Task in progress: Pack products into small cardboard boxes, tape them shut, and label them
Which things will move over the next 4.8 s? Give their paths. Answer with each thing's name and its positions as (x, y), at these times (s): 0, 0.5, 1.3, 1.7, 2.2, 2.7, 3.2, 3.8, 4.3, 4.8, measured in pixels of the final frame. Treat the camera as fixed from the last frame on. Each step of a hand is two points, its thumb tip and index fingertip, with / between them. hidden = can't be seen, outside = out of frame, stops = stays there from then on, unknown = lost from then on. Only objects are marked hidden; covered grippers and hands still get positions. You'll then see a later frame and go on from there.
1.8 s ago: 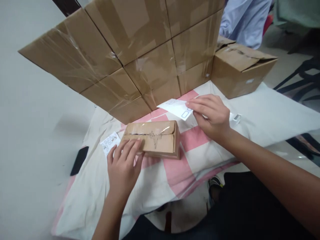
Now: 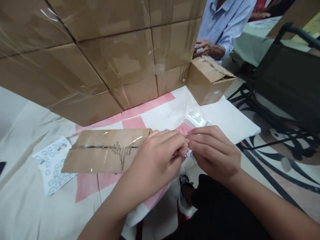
sheet of blue-bordered labels: (187, 148) (180, 143) (168, 132) (172, 123) (168, 126) (168, 135) (160, 144) (164, 132) (181, 137) (180, 140)
left hand: (176, 150)/(179, 156) (175, 146)/(176, 148) (169, 143)/(165, 143) (162, 139)/(167, 139) (158, 135)/(165, 137) (152, 130)/(163, 126) (154, 128)/(162, 122) (157, 123)/(151, 109) (175, 135)/(176, 121) (173, 135)/(175, 121)
right hand: (190, 145)/(185, 148) (185, 144)/(179, 144) (181, 141)/(171, 137) (175, 134)/(168, 134) (177, 132)/(167, 130) (174, 139)/(169, 130) (168, 126)/(167, 109) (176, 122)/(176, 126) (183, 127)/(184, 136) (181, 131)/(185, 140)

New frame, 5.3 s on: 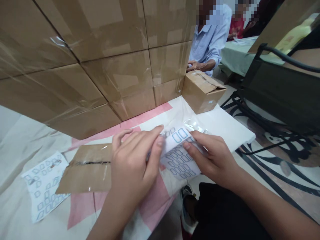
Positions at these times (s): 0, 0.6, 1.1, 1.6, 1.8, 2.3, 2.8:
small cardboard box: (93, 169) (93, 169) (93, 169) (122, 174) (118, 166) stops
sheet of blue-bordered labels: (178, 153) (165, 128) stops
small label sticker: (163, 134) (165, 137) (167, 150) hidden hidden hidden hidden
left hand: (161, 140)/(168, 131) (162, 142)/(164, 142) (168, 152)/(160, 153) (145, 143)/(141, 142) (124, 145)/(121, 142) (127, 149)/(123, 147) (130, 146)/(122, 151)
right hand: (184, 145)/(191, 154) (169, 118)/(168, 118) (163, 146)/(170, 159) (159, 153)/(158, 156) (155, 155)/(154, 158) (159, 166)/(156, 166) (152, 161)/(153, 160)

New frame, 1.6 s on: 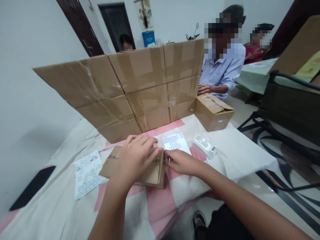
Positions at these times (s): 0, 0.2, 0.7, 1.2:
small cardboard box: (140, 169) (136, 166) stops
left hand: (158, 148)/(156, 147) (144, 149)/(141, 147) (145, 152)/(142, 151) (147, 151)/(140, 154)
right hand: (168, 160)/(167, 163) (165, 162)/(164, 165) (168, 172)/(165, 172) (162, 168)/(163, 167)

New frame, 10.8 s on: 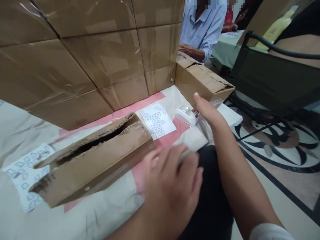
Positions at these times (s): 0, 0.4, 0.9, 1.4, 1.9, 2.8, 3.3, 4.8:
strip of clear tape: hidden hidden hidden (196, 113) (211, 130) (213, 134) (219, 137) (193, 115)
left hand: (182, 162)/(187, 137) (194, 122)/(182, 105) (194, 121)/(180, 105) (193, 122)/(181, 106) (192, 123)/(180, 105) (212, 129)/(215, 104) (219, 141)/(216, 122) (194, 106)/(194, 108)

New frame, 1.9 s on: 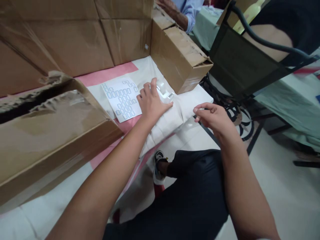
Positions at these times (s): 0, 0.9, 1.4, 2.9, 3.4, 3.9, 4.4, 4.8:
small cardboard box: (50, 137) (50, 137) (50, 137) (50, 137) (14, 153) hidden hidden hidden
strip of clear tape: (187, 110) (188, 115) (193, 117) (168, 81) hidden hidden hidden hidden
left hand: (169, 103)/(156, 80) (189, 108)/(195, 78) (193, 121)/(192, 102) (171, 73)/(171, 78) unknown
right hand: (192, 111)/(195, 111) (193, 118)/(193, 119) (195, 117)/(195, 113) unknown

